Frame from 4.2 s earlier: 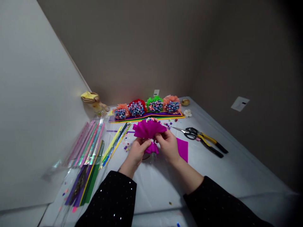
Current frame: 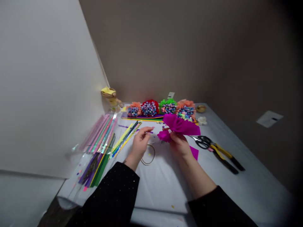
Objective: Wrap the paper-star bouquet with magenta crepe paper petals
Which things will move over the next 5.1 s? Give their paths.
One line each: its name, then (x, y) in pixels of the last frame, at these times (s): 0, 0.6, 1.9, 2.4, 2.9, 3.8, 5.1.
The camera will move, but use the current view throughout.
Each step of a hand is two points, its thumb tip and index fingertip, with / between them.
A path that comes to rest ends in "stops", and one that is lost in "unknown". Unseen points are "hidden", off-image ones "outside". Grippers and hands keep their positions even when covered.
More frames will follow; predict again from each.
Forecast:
paper-star bouquet with magenta crepe paper wrap: (179, 126) (174, 128) (173, 128) (178, 128) (180, 132) (180, 132) hidden
left hand: (150, 133)/(153, 130) (163, 145)/(161, 136) (159, 145)/(162, 142) (159, 145)/(161, 144) (158, 140)/(158, 143) (157, 138)/(157, 141) unknown
right hand: (172, 131)/(169, 129) (165, 135)/(165, 131) (172, 135)/(167, 133) (175, 133)/(170, 131) (172, 137)/(170, 129) (171, 136)/(171, 129) unknown

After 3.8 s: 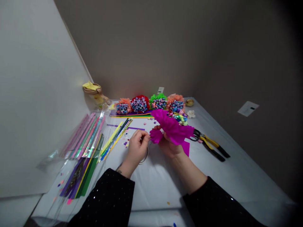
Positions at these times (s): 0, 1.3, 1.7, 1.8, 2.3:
paper-star bouquet with magenta crepe paper wrap: (172, 127) hidden (147, 137) (145, 134) (139, 126)

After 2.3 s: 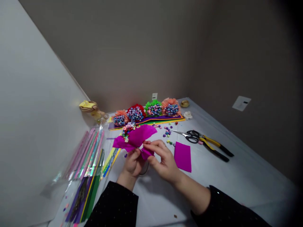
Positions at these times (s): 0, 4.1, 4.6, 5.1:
paper-star bouquet with magenta crepe paper wrap: (135, 139) (139, 155) (138, 151) (138, 147)
left hand: (140, 148)/(142, 145) (127, 141)/(132, 138) unknown
right hand: (149, 155)/(144, 146) (158, 151)/(159, 156) (161, 151)/(157, 152) (155, 149)/(150, 145)

